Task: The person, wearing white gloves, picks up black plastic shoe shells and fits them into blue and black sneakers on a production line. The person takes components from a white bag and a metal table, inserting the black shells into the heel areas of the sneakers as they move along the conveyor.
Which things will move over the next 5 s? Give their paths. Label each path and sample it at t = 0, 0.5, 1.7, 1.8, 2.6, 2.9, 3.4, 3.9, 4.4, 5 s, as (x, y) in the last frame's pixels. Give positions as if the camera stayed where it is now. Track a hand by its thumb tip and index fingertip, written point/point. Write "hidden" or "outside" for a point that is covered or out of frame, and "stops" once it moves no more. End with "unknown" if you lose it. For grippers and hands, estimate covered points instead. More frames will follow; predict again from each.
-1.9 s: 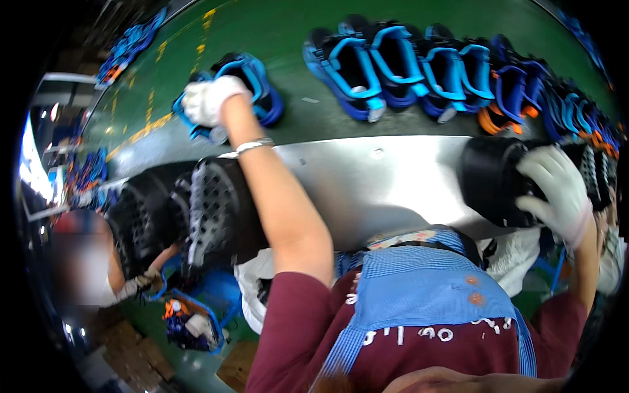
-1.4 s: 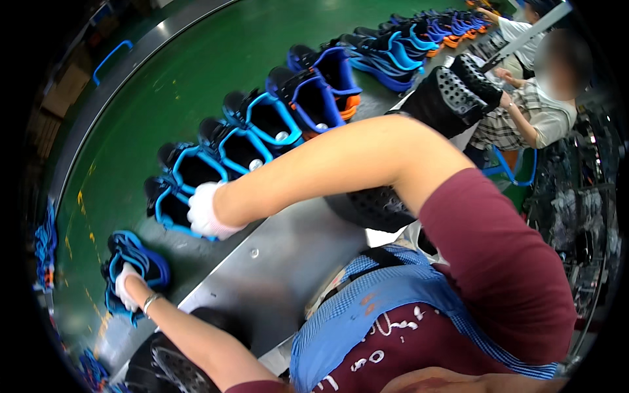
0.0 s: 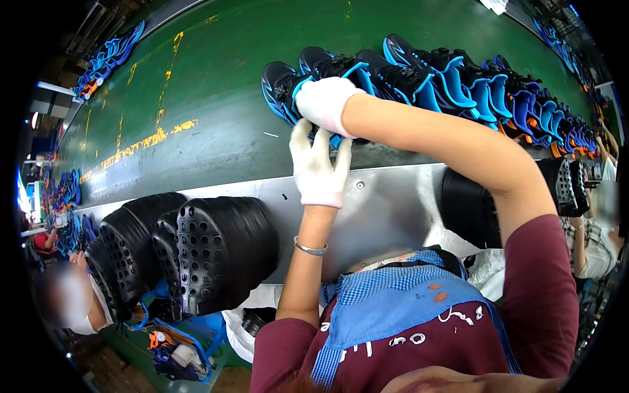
black perforated plastic shoe shell: hidden hidden hidden hidden hidden hidden (333, 79) (612, 177) (591, 186) (597, 192)
black perforated plastic shoe shell: (508, 212) (508, 212) (508, 212) (508, 212) (508, 212) (508, 212) (508, 212) (508, 212) (508, 212) (525, 206)
black and blue sneaker with cyan collar: (290, 96) (289, 100) (300, 110) (297, 109) (293, 102) stops
black and blue sneaker with cyan collar: (334, 71) (334, 71) (334, 71) (334, 71) (337, 92) (332, 85) (326, 85) (317, 85) (310, 86) (305, 89)
left hand: (346, 142)/(328, 127) (331, 142)/(315, 127) (306, 136)/(291, 120) (305, 135)/(292, 120) (352, 142)/(332, 103) (354, 124)/(336, 109) (344, 123)/(330, 108) (336, 110)/(314, 108) (329, 110)/(308, 108) (310, 119)/(289, 100)
right hand: (322, 118)/(324, 112) (304, 105)/(304, 99) (598, 223)/(604, 202) (600, 223)/(606, 204) (562, 167)/(561, 145) (374, 107)/(364, 100) (353, 72)/(350, 69) (617, 195)/(619, 179) (595, 205)/(598, 183) (526, 238)/(536, 215)

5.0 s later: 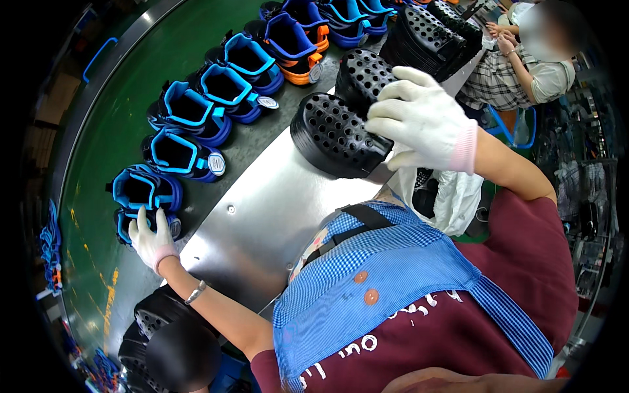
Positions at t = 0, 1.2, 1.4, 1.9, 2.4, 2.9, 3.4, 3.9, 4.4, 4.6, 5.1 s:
black perforated plastic shoe shell: (342, 131) (165, 223) (147, 224) (142, 226) hidden hidden hidden hidden hidden hidden hidden
black perforated plastic shoe shell: (370, 76) (370, 76) (370, 76) (370, 76) (370, 76) (370, 76) (370, 76) (370, 76) (404, 72) (414, 74) (267, 137)
black and blue sneaker with cyan collar: (138, 226) (138, 226) (129, 240) (131, 240) (130, 243) (128, 241) (134, 238) (131, 249) stops
black and blue sneaker with cyan collar: (145, 191) (128, 199) stops
left hand: (158, 211)/(141, 209) (145, 245)/(148, 235) (161, 237)/(150, 239) (170, 224)/(150, 237) (172, 223)/(149, 242) (167, 225)/(149, 240) (165, 232)/(147, 250) (170, 227)/(155, 240) (173, 205)/(153, 209) (178, 192)/(153, 192) (215, 153)/(253, 98)
right hand: (397, 151)/(378, 121) (172, 234)/(176, 207) (144, 225)/(145, 200) (144, 221)/(142, 214) (153, 225)/(150, 223) (152, 226)/(143, 224) (128, 239)/(130, 230) (417, 61)/(415, 46) (434, 109)/(439, 83) (444, 110)/(451, 88) (335, 147)/(306, 109)

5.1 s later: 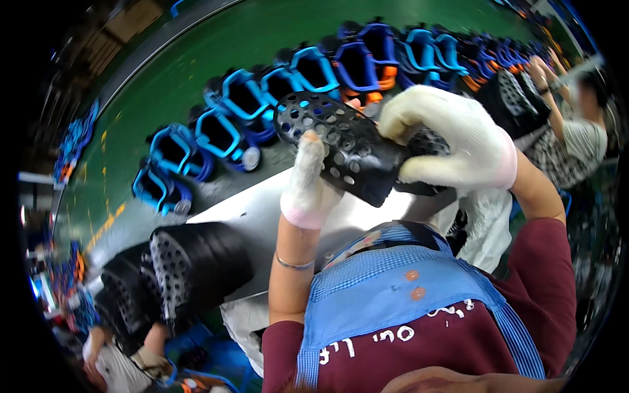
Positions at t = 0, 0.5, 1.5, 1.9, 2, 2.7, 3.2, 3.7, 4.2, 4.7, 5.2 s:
black perforated plastic shoe shell: (341, 144) (216, 154) hidden hidden hidden hidden hidden hidden hidden hidden hidden
black perforated plastic shoe shell: (425, 155) (425, 155) (425, 155) (425, 155) (425, 155) (425, 155) (425, 155) (457, 133) (428, 147) (282, 155) (246, 114)
black and blue sneaker with cyan collar: (181, 152) (181, 152) (167, 158) (171, 155) (171, 161) stops
black and blue sneaker with cyan collar: (223, 138) (223, 138) (223, 138) (223, 138) (223, 138) (247, 126) (246, 128) (236, 127) (236, 127) (236, 127) (230, 124)
left hand: (301, 139)/(340, 108) (199, 158)/(219, 143) (212, 162)/(184, 167) (213, 161)/(186, 170) (214, 166)/(191, 173) (274, 138)/(257, 135) (286, 143)/(254, 129) (312, 144)/(293, 127) (357, 129)/(357, 106) (236, 148)/(242, 133) (261, 149)/(247, 141)
right hand: (401, 172)/(389, 134) (244, 162)/(254, 137) (185, 162)/(185, 161) (173, 157)/(176, 151) (170, 144)/(177, 136) (320, 109)/(323, 96) (483, 169)/(479, 137) (476, 161)/(475, 129) (472, 175)/(456, 126) (316, 164)/(313, 140) (250, 110)/(267, 93)

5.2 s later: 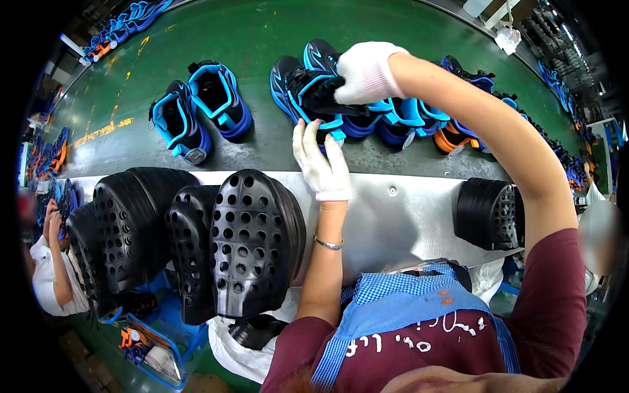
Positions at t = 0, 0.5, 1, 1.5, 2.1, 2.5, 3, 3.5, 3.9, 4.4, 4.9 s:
black perforated plastic shoe shell: (533, 204) (533, 204) (533, 204) (533, 204) (528, 213) (525, 204) (429, 155) (380, 119) (375, 85) hidden hidden
left hand: (327, 139)/(315, 123) (333, 139)/(314, 124) (331, 140)/(308, 128) (320, 143)/(308, 128) (396, 159)/(392, 136) (497, 191)/(483, 153) (447, 160)/(437, 138) (368, 108)/(374, 106) (359, 122)/(350, 107) (357, 130)/(346, 117) (348, 128)/(338, 117)
right hand: (342, 98)/(361, 90) (311, 102)/(312, 101) (312, 108)/(307, 102) (553, 167)/(552, 157) (529, 241)/(540, 226) (540, 247)/(555, 224) (476, 199)/(481, 168) (421, 141)/(429, 134) (394, 79)/(412, 85) (340, 98)/(344, 98) (332, 98)/(325, 92)

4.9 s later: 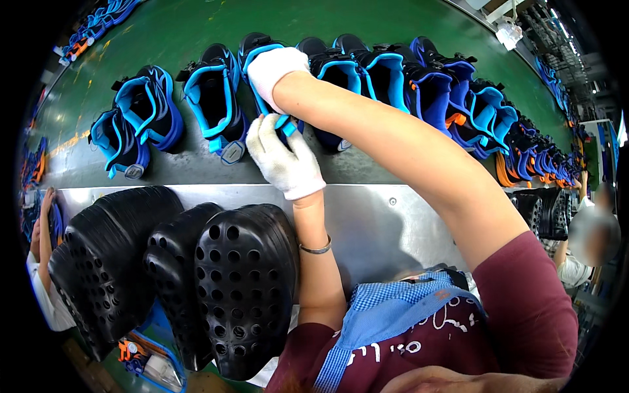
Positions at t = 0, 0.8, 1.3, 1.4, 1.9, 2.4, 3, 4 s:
black perforated plastic shoe shell: (555, 213) (555, 213) (555, 213) (564, 218) (569, 225) (494, 215) (375, 132) hidden
left hand: (289, 127)/(276, 115) (360, 119)/(346, 104) (344, 142)/(317, 120) (346, 143)/(321, 120) (385, 144)/(366, 119) (514, 175)/(509, 153) (346, 126)/(334, 109) (365, 132)/(344, 112)
right hand: (276, 90)/(269, 83) (548, 222)/(550, 208) (565, 241)/(574, 231) (560, 237)/(570, 225) (564, 244)/(572, 236) (528, 253)/(539, 229) (420, 166)/(429, 156) (327, 102)/(326, 96)

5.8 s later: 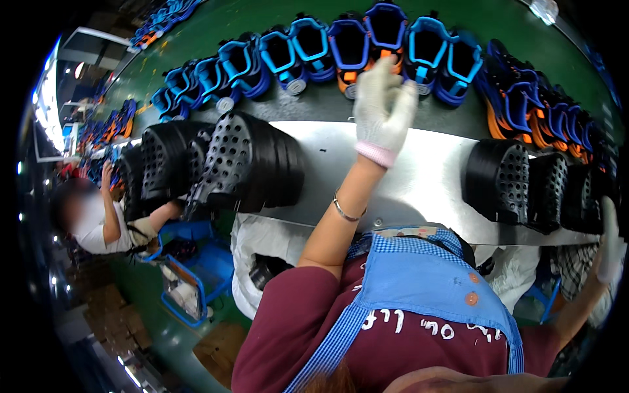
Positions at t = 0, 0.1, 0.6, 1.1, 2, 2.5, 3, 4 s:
black perforated plastic shoe shell: hidden (533, 108) (361, 86) (373, 61) (347, 47) (303, 46) hidden hidden
left hand: (411, 92)/(392, 60) (445, 110)/(429, 70) (340, 75)/(359, 72) (357, 82)/(341, 67) (354, 81)/(338, 67) (322, 69)/(312, 56) (325, 71)/(313, 58) (364, 74)/(345, 61)
right hand: (599, 196)/(609, 166) (567, 186)/(574, 148) (388, 108)/(404, 93) (386, 59)/(411, 64) (345, 38)/(371, 40) (298, 38)/(313, 39) (317, 55)/(313, 50) (381, 64)/(377, 53)

